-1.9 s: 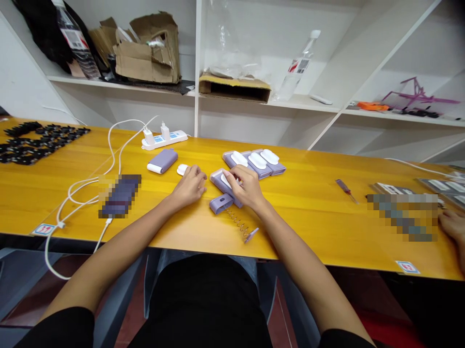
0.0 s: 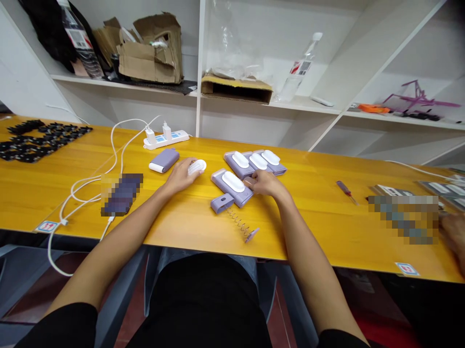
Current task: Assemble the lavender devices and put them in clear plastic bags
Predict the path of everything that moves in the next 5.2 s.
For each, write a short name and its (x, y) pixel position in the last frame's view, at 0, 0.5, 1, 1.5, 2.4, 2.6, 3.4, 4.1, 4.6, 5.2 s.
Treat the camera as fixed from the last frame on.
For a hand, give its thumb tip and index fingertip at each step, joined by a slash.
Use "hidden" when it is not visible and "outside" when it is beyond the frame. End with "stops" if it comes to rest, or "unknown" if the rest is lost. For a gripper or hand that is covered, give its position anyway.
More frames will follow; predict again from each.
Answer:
lavender perforated device body: (165, 159) (165, 159) (167, 159) (174, 153) (194, 161) (193, 161) (209, 173) (208, 171) (205, 164) (194, 165)
white oval brush attachment: (197, 168) (216, 176) (257, 160) (271, 195) (262, 194) stops
clear plastic cap: (250, 181) (251, 182) (252, 183) (252, 183) (247, 179) (249, 166) (225, 171) (224, 171) (205, 150) hidden
left hand: (201, 171)/(198, 162) (219, 181)/(218, 165) (177, 167)/(165, 152) (181, 160)/(169, 148) (203, 166)/(186, 146) (204, 166)/(192, 146) (223, 186)/(221, 160) (223, 190)/(222, 163) (212, 164)/(196, 145) (179, 143)/(199, 155)
right hand: (247, 184)/(251, 182) (219, 180)/(218, 167) (264, 150)/(262, 152) (260, 184)/(266, 186) (245, 184)/(243, 178) (247, 171)/(248, 162) (219, 177)/(224, 157) (215, 178)/(220, 157) (243, 160)/(241, 158) (251, 190)/(256, 182)

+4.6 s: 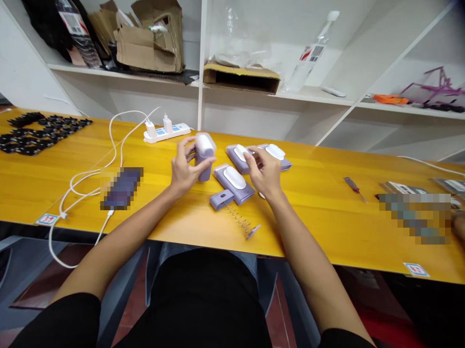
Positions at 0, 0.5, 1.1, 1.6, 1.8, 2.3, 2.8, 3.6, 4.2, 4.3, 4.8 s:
lavender perforated device body: (205, 158) (194, 159) (190, 162) (193, 163) (193, 169) (196, 168) (195, 167) (198, 165) (204, 164) (206, 165) (208, 165)
white oval brush attachment: (262, 192) (264, 193) (262, 174) (263, 157) (252, 163) (243, 166) (243, 160) (244, 158) (235, 159) (229, 164) (220, 167)
clear plastic cap: (206, 143) hidden hidden hidden hidden hidden hidden (196, 147) (206, 143) (207, 144) (211, 147)
left hand: (212, 158)/(196, 138) (178, 135)/(200, 148) (181, 134)/(198, 147) (191, 142)/(194, 147) (194, 154)/(197, 153) (197, 156)/(202, 155) (187, 144)/(198, 151) (186, 142)/(203, 150) (200, 144)/(199, 135) (204, 147)/(199, 135) (210, 154)/(203, 137)
right hand: (246, 153)/(243, 152) (253, 185)/(258, 177) (262, 180)/(263, 174) (255, 160)/(260, 154) (245, 153)/(246, 154) (242, 162)/(238, 156) (238, 161)/(244, 150) (235, 168)/(241, 140) (224, 172)/(228, 161) (219, 176)/(225, 164) (212, 181)/(219, 170)

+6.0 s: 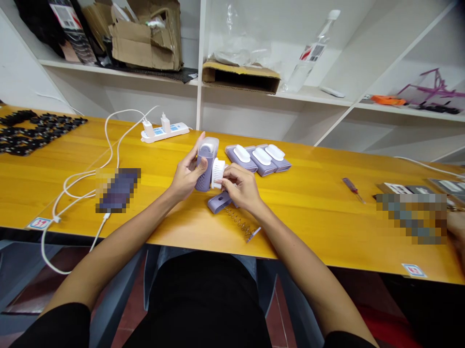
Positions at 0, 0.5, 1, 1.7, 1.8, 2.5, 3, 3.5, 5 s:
lavender perforated device body: (206, 164) (206, 163) (207, 165) (192, 164) (192, 164) (191, 163) (189, 154) stops
white oval brush attachment: (217, 173) (218, 172) (220, 171) (198, 157) (199, 157) (197, 157) (195, 144) (195, 145) (199, 146)
clear plastic cap: (209, 146) (207, 144) (209, 145) hidden hidden hidden (169, 151) stops
lavender end cap with spring: (219, 201) (219, 201) (219, 201) (219, 204) (218, 204) (237, 176) (253, 169) (253, 169) (239, 169)
left hand: (207, 158)/(208, 136) (207, 158)/(205, 133) (209, 155)/(209, 140) (177, 138)/(202, 147) (177, 139)/(202, 147) (178, 139)/(200, 146) (182, 139)/(187, 143) (186, 142)/(184, 146) (193, 146)/(176, 143)
right hand: (218, 179)/(221, 183) (217, 177)/(223, 181) (217, 172)/(225, 175) (216, 216)/(213, 203) (216, 214)/(214, 204) (224, 184)/(239, 177) (251, 150)/(251, 155) (251, 148)/(255, 161) (239, 159)/(240, 161)

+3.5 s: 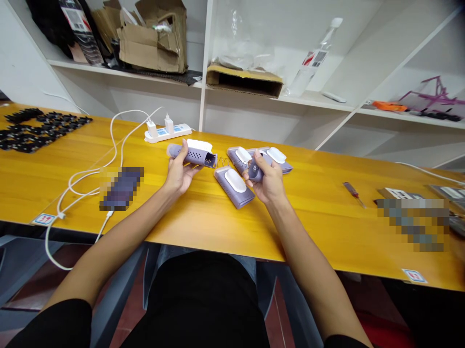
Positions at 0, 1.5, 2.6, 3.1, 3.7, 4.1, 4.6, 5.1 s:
white oval brush attachment: (199, 146) (203, 147) (207, 148) stops
lavender end cap with spring: (255, 170) (242, 170) (233, 172) (231, 173) stops
left hand: (190, 142)/(187, 147) (197, 146)/(180, 143) (202, 148)/(184, 147) (206, 150)/(191, 148) (206, 150)/(191, 147) (207, 151)/(191, 148) (207, 152)/(193, 148) (207, 154)/(197, 148)
right hand: (255, 150)/(257, 162) (242, 161)/(243, 162) (223, 172)/(231, 167) (219, 180)/(230, 166) (218, 183)/(228, 168) (219, 178)/(230, 166) (218, 178)/(232, 165) (214, 182)/(234, 165)

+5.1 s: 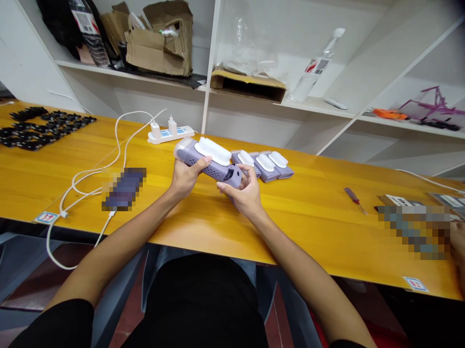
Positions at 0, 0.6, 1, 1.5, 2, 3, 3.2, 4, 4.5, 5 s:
lavender perforated device body: (203, 161) (204, 157) (204, 159) (203, 158) (202, 158) (206, 153) (207, 152) (211, 159) (214, 160) (214, 163)
white oval brush attachment: (214, 151) (214, 153) (210, 154) (207, 154) (206, 156) (211, 154) (212, 154) (215, 159) (217, 159) (222, 154)
clear plastic cap: (183, 149) (189, 145) (188, 149) (188, 146) (188, 145) (194, 132) (195, 130) (196, 138) (196, 140) (195, 146)
left hand: (211, 157)/(201, 150) (224, 167)/(218, 159) (224, 169)/(218, 160) (222, 169)/(213, 155) (223, 171)/(212, 154) (226, 177)/(191, 134) (217, 164)/(190, 133) (213, 162)/(193, 133) (215, 161)/(195, 140) (210, 157)/(196, 136)
right hand: (218, 184)/(237, 168) (210, 188)/(234, 168) (207, 190)/(229, 169) (207, 190)/(232, 169) (207, 191)/(231, 170) (208, 188)/(236, 170) (208, 188)/(236, 169) (209, 188)/(237, 169) (211, 187)/(239, 167) (217, 180)/(233, 174)

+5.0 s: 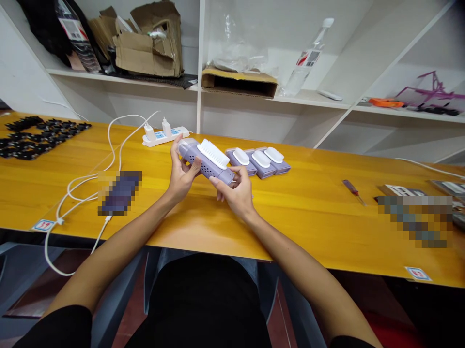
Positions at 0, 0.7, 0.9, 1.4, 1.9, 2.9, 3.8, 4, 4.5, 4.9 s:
lavender perforated device body: (206, 162) (202, 167) (203, 168) (205, 173) (206, 174) (198, 173) (197, 181) (198, 182) (204, 182) (205, 177)
white oval brush attachment: (214, 154) hidden hidden hidden hidden (200, 163) (197, 174) (197, 173) (203, 175) (204, 171)
lavender end cap with spring: (226, 177) (219, 174) (220, 173) (219, 176) (220, 179) (202, 186) (198, 194) (199, 195) (206, 195) (206, 189)
lavender device with white brush: hidden (234, 185) (234, 185) (234, 185) (234, 185) (234, 185) (226, 181) (227, 183) (223, 178) (223, 176)
left hand: (200, 157)/(187, 137) (184, 144)/(182, 159) (184, 144)/(183, 161) (191, 149)/(196, 165) unknown
right hand: (210, 179)/(227, 173) (206, 186)/(214, 185) (208, 186)/(215, 177) (204, 194)/(219, 163) (203, 193)/(221, 166) (206, 191)/(201, 177) (215, 182)/(218, 175) (218, 192)/(232, 175) (217, 183)/(226, 170) (225, 177)/(230, 164)

